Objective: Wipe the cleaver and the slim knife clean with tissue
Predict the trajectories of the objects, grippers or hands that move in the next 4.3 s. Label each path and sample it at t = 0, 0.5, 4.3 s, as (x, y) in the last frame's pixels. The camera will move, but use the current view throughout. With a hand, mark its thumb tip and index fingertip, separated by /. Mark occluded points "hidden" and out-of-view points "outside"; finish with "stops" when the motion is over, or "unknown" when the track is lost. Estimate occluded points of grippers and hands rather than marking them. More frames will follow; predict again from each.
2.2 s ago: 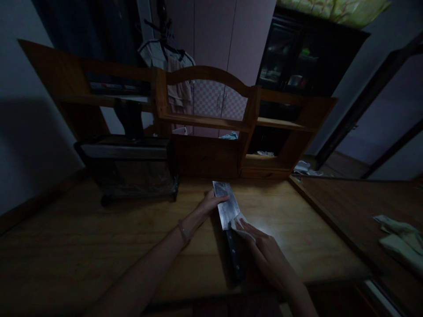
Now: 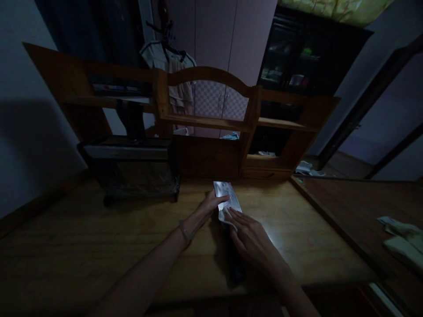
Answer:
white tissue: (227, 217) (238, 214) (226, 215)
right hand: (234, 230)/(223, 215) (242, 223)/(232, 212) (231, 226)/(225, 210)

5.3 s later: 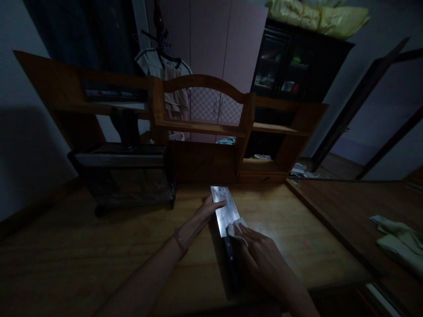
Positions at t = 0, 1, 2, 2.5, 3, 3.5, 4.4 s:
white tissue: (237, 231) (234, 222) (233, 222) (232, 216) (230, 212) (239, 235) (231, 205)
left hand: (228, 202)/(226, 194) (224, 195)/(225, 192) stops
right hand: (243, 243)/(231, 227) (240, 235)/(230, 220) (239, 238)/(228, 220) (235, 230)/(227, 217) (233, 225)/(227, 213) (248, 254)/(236, 233) (234, 217)/(228, 203)

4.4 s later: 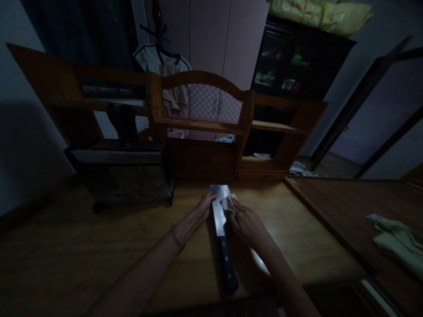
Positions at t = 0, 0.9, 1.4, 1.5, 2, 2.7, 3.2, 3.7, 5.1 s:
white tissue: (229, 203) (236, 232) (236, 230) (237, 229) (231, 208) (232, 218) (233, 225) (226, 197) (266, 224)
right hand: (232, 214)/(226, 200) (245, 249)/(233, 230) (245, 242)/(234, 227) (245, 240)/(233, 225) (236, 217)/(228, 206) (238, 229)/(229, 213) (241, 237)/(231, 221) (229, 208)/(224, 201) (268, 236)/(260, 218)

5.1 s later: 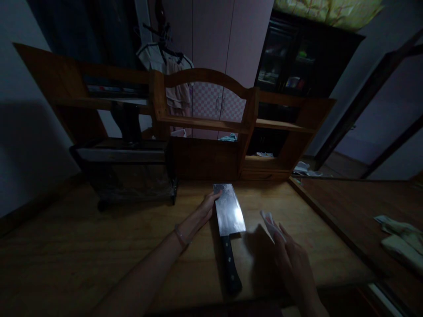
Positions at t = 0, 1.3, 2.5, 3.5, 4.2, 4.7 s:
white tissue: (271, 225) (248, 232) (232, 229) (236, 225) (233, 229) (241, 226)
left hand: (224, 192)/(225, 193) (229, 198)/(229, 191) stops
right hand: (273, 237)/(264, 219) (255, 241)/(242, 229) (246, 226)/(232, 221) (251, 222)/(236, 219) (248, 226)/(234, 219) (256, 224)/(243, 218)

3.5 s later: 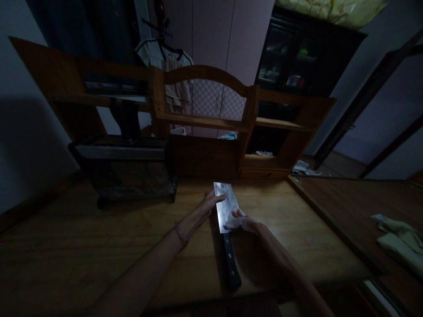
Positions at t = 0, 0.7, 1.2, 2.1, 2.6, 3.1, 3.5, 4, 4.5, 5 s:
white tissue: (235, 222) (232, 226) (240, 224) (225, 229) (238, 229) (222, 227) (223, 234) (224, 253) (232, 271) (225, 250)
right hand: (250, 219)/(235, 216) (247, 223)/(234, 216) (255, 221)/(242, 215) (238, 222)/(225, 214) (251, 221)/(236, 214) (235, 221)/(222, 213) (236, 241)/(224, 226) (230, 283)/(218, 256) (239, 293)/(229, 268) (230, 274)/(221, 248)

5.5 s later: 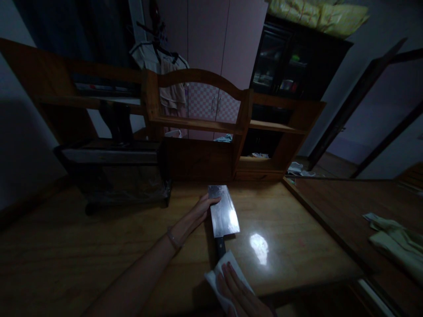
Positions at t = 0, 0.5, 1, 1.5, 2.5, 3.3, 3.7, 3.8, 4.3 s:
white tissue: (224, 276) (214, 251) (214, 259) (224, 280) (217, 253) (217, 254) (214, 248) stops
right hand: (231, 300)/(221, 276) (220, 272)/(212, 244) (223, 288)/(212, 257) (229, 305)/(218, 279) (221, 284)/(213, 252) (222, 279)/(214, 249) stops

